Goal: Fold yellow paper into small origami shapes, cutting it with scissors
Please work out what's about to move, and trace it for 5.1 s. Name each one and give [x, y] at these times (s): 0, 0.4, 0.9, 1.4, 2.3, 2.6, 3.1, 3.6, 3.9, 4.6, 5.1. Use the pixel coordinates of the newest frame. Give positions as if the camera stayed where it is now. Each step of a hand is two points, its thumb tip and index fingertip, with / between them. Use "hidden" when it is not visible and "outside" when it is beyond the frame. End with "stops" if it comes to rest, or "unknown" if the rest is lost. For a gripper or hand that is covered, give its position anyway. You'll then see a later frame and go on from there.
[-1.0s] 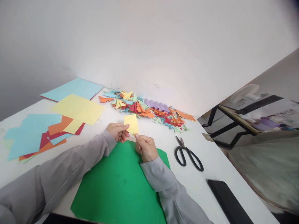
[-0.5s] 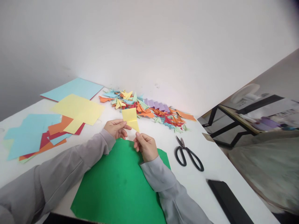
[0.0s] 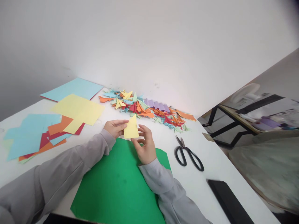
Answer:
left hand: [128, 125]/[128, 121] [133, 129]/[129, 126] [136, 135]/[131, 131] [136, 135]/[133, 136] [137, 139]/[133, 137] [137, 139]/[135, 138] [138, 138]/[133, 140] [137, 137]/[133, 140] [136, 137]/[133, 140] stops
right hand: [133, 139]/[138, 126] [131, 140]/[130, 135] [137, 132]/[141, 127] [136, 133]/[137, 135] [136, 133]/[138, 136] [137, 132]/[138, 135] [137, 133]/[138, 136] [136, 134]/[138, 137] [136, 134]/[137, 137] [135, 134]/[136, 138] [133, 134]/[135, 142]

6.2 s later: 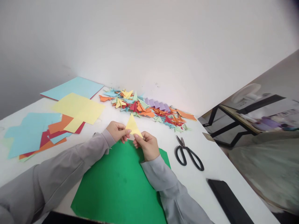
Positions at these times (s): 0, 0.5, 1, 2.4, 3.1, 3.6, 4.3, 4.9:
small yellow origami paper: [132, 126] [132, 125] [131, 127] [134, 128] [135, 130] [134, 126] [132, 125] [136, 135]
left hand: [136, 131]/[130, 135] [135, 131]/[129, 135] [136, 137]/[132, 140] [138, 135]/[131, 139] [137, 137]/[129, 140] [135, 130]/[132, 135] [132, 125]/[128, 132] [136, 139]/[133, 138]
right hand: [134, 134]/[137, 139] [138, 132]/[138, 141] [135, 134]/[136, 142] [135, 134]/[136, 142] [132, 135]/[135, 144] [139, 131]/[143, 144] [146, 128]/[141, 140] [132, 137]/[134, 136]

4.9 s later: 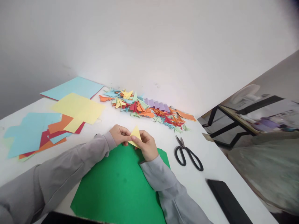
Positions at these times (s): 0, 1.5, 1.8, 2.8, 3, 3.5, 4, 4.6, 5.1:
small yellow origami paper: [135, 135] [137, 142] [135, 139] [136, 136] [135, 137] [136, 136] [135, 130] [133, 133] [134, 130]
left hand: [136, 139]/[132, 138] [136, 133]/[129, 141] [133, 128]/[128, 138] [139, 138]/[129, 142] [138, 132]/[129, 141] [134, 131]/[130, 137] [133, 126]/[129, 134] [137, 135]/[131, 134] [135, 129]/[129, 135]
right hand: [132, 137]/[134, 136] [143, 130]/[136, 132] [134, 135]/[134, 139] [137, 132]/[136, 143] [135, 133]/[134, 145] [128, 139]/[127, 144] [130, 138]/[130, 139] [128, 140]/[126, 142] [135, 134]/[139, 138]

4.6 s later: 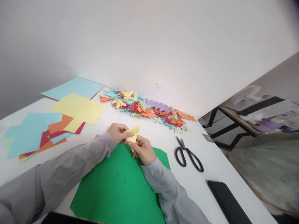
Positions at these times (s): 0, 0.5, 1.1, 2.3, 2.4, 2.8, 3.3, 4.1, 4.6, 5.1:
left hand: [137, 135]/[131, 134] [135, 130]/[129, 135] [139, 137]/[134, 142] [136, 130]/[129, 138] [135, 128]/[128, 136] [132, 124]/[128, 136] [131, 123]/[126, 135] [139, 131]/[137, 131] [136, 131]/[135, 126] [133, 133]/[134, 124]
right hand: [128, 140]/[126, 142] [135, 134]/[139, 139] [140, 131]/[137, 142] [132, 135]/[132, 147] [132, 136]/[132, 148] [132, 135]/[132, 148] [130, 138]/[129, 147] [137, 136]/[133, 132] [138, 138]/[137, 128] [135, 133]/[134, 130]

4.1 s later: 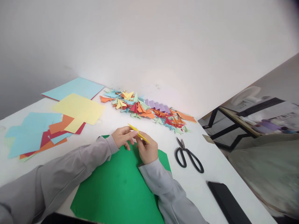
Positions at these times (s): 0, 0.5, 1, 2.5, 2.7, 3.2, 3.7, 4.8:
small yellow origami paper: [139, 134] [136, 134] [132, 130] [134, 131] [133, 134] [130, 134] [130, 135] [130, 126]
left hand: [139, 132]/[138, 132] [136, 132]/[136, 126] [134, 134]/[134, 124] [138, 130]/[133, 134] [136, 126]/[133, 130] [135, 126]/[133, 128] [136, 127]/[132, 129] [125, 114]/[130, 118]
right hand: [137, 137]/[134, 133] [138, 139]/[137, 129] [135, 134]/[134, 131] [141, 121]/[138, 132] [138, 123]/[134, 134] [135, 124]/[133, 134] stops

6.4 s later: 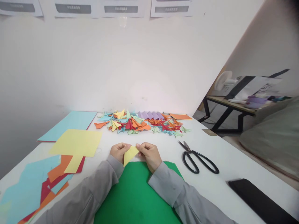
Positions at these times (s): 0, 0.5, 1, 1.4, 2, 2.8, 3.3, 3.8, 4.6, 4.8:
small yellow origami paper: [130, 154] [130, 153] [135, 147] [134, 147] [134, 142] [134, 144] [133, 148] [130, 150] [133, 151] [134, 151]
left hand: [131, 145]/[130, 147] [131, 145]/[127, 150] [134, 148]/[130, 138] [134, 152]/[132, 141] [134, 147]/[131, 141] [133, 145]/[129, 141] [133, 152]/[131, 140] [128, 147]/[130, 141] [129, 152]/[135, 143] [129, 149]/[134, 142]
right hand: [137, 144]/[139, 151] [138, 142]/[140, 151] [144, 138]/[145, 147] [145, 138]/[143, 145] [135, 146]/[135, 142] [138, 146]/[138, 141] [137, 148]/[133, 142] [136, 150]/[132, 143] [138, 152]/[133, 143] [139, 151]/[135, 144]

